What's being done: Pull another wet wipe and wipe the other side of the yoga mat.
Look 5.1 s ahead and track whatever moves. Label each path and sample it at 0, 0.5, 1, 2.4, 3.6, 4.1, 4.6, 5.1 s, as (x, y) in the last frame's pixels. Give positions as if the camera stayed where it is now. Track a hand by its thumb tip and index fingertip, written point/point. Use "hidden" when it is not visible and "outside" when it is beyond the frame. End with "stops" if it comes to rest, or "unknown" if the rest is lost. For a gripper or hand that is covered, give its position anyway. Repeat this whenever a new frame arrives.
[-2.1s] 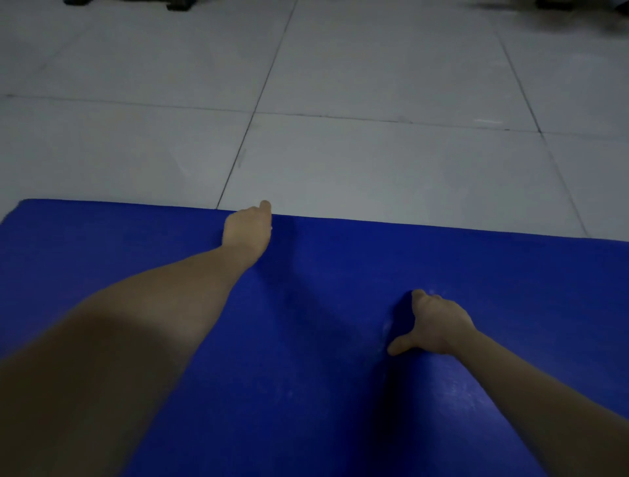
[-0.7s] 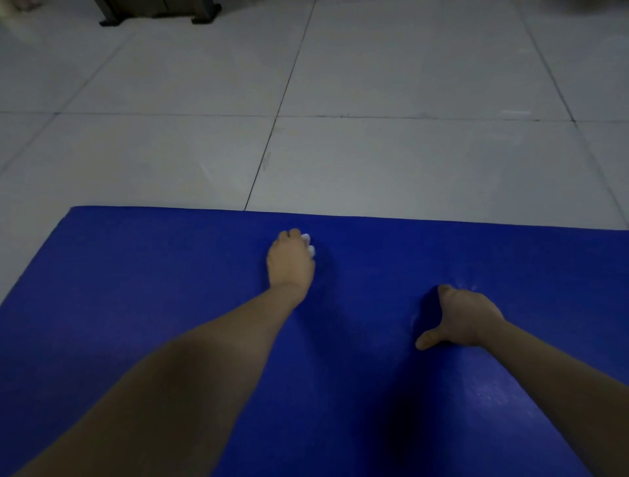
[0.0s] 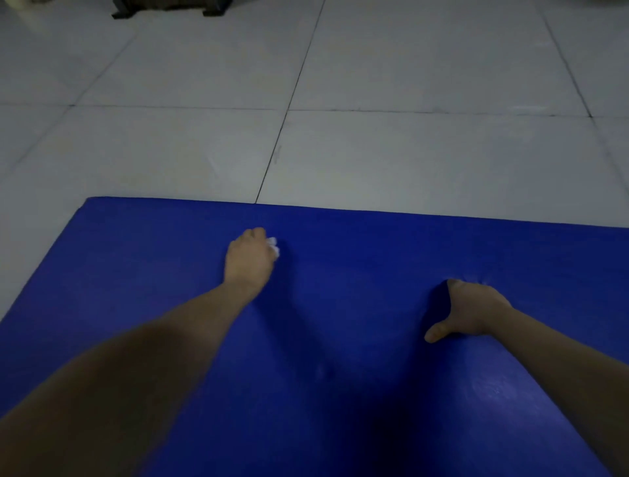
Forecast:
crumpled white wet wipe: (273, 247) (342, 256) (314, 261) (287, 288) (381, 336) (263, 318) (370, 353) (297, 355)
left hand: (268, 242)/(260, 247) (338, 251)/(328, 251) (312, 256)/(301, 260) (284, 281)/(276, 291) (375, 342)/(366, 344) (256, 313)/(247, 316) (364, 356)/(356, 358) (293, 353)/(284, 358)
right hand: (420, 337)/(449, 293) (421, 339)/(450, 299) (423, 340)/(453, 300) (423, 342)/(456, 304) (422, 341)/(458, 306) (423, 339)/(460, 309) stops

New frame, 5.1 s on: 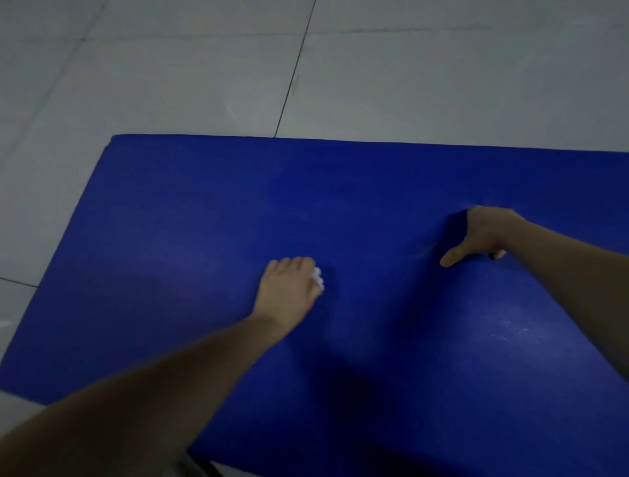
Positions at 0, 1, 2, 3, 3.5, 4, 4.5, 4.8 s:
crumpled white wet wipe: (318, 278) (333, 292) (338, 314) (340, 345) (322, 351) (363, 385) (307, 373) (429, 437)
left hand: (314, 276)/(306, 280) (330, 293)/(323, 294) (335, 312)/(325, 314) (336, 348)/(327, 350) (317, 350)/(312, 360) (358, 389)/(351, 386) (305, 375)/(298, 384) (423, 434)/(409, 429)
right hand: (437, 264)/(477, 242) (432, 277)/(472, 266) (424, 398)/(476, 342) (427, 402)/(473, 348) (427, 403)/(468, 358) (430, 404)/(473, 358) (429, 404)/(470, 358) (428, 404)/(472, 363)

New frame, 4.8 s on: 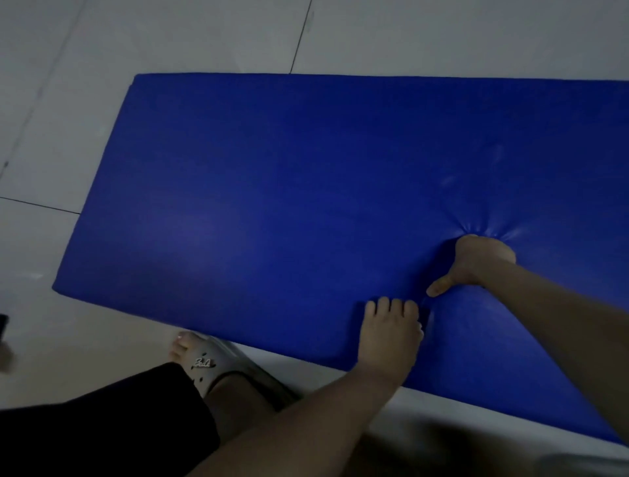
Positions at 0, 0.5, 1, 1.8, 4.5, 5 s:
blue yoga mat: (398, 216) (398, 216) (398, 216) (398, 216) outside outside
crumpled white wet wipe: (421, 328) (263, 276) (403, 336) (354, 330) (440, 142) (567, 339)
left hand: (416, 326)/(405, 322) (259, 273)/(253, 283) (399, 334)/(389, 335) (350, 328)/(343, 336) (473, 141)/(451, 186) unknown

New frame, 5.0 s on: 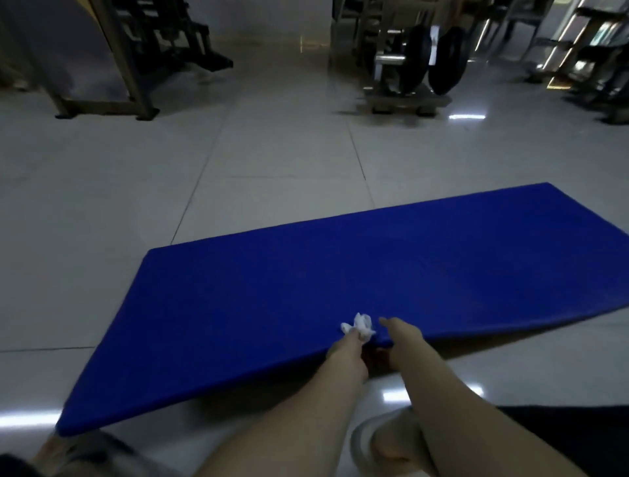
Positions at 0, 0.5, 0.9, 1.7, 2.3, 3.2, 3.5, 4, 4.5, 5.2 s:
blue yoga mat: (341, 228) (376, 289) (376, 289) (357, 308) (326, 303) stops
crumpled white wet wipe: (281, 302) (345, 359) (322, 366) (340, 400) (387, 377) (353, 378) (350, 376) (321, 368) (302, 366) (371, 339)

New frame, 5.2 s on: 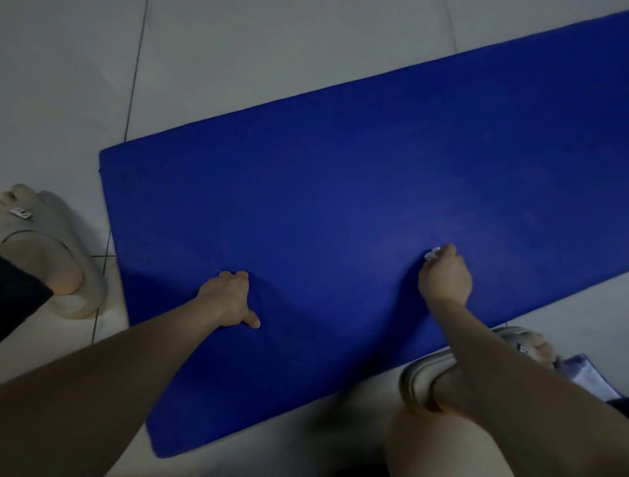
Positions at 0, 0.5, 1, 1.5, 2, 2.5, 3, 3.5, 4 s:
crumpled white wet wipe: (432, 255) (269, 318) (414, 233) (264, 296) (366, 228) (275, 261) (322, 218) (288, 232) (300, 218)
left hand: (263, 325)/(245, 282) (263, 324)/(243, 284) (262, 325)/(244, 284) (228, 252)/(210, 256) (239, 253)/(213, 234) (239, 253)/(211, 229) (240, 254)/(212, 230) (239, 252)/(210, 226) (240, 251)/(211, 224)
right hand: (436, 258)/(443, 260) (275, 326)/(278, 325) (418, 239)/(421, 237) (277, 310)/(276, 301) (370, 233)/(368, 234) (286, 265)/(282, 266) (332, 232)/(330, 228) (301, 239)/(297, 237) (316, 227)/(312, 229)

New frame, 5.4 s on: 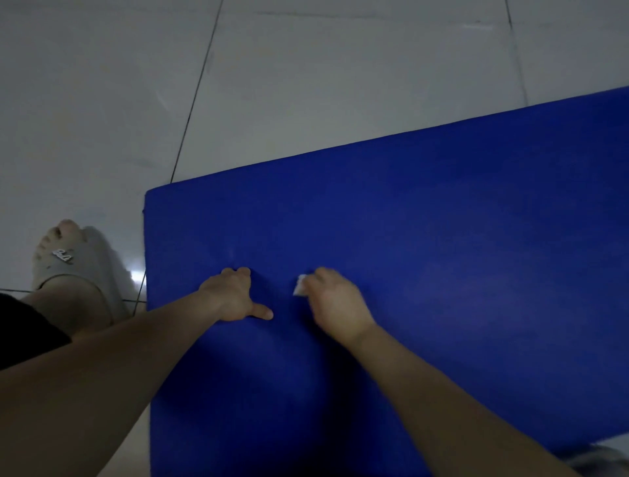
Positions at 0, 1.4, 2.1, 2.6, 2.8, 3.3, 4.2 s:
crumpled white wet wipe: (301, 285) (428, 219) (315, 248) (375, 212) hidden hidden hidden
left hand: (274, 314)/(246, 275) (274, 314)/(247, 277) (252, 294)/(231, 252) (251, 292)/(233, 245) stops
right hand: (315, 294)/(306, 289) (436, 229)/(442, 223) (325, 250)/(326, 253) (382, 224)/(383, 228) (298, 256)/(298, 253) (402, 213)/(402, 215) (387, 211)/(380, 206)

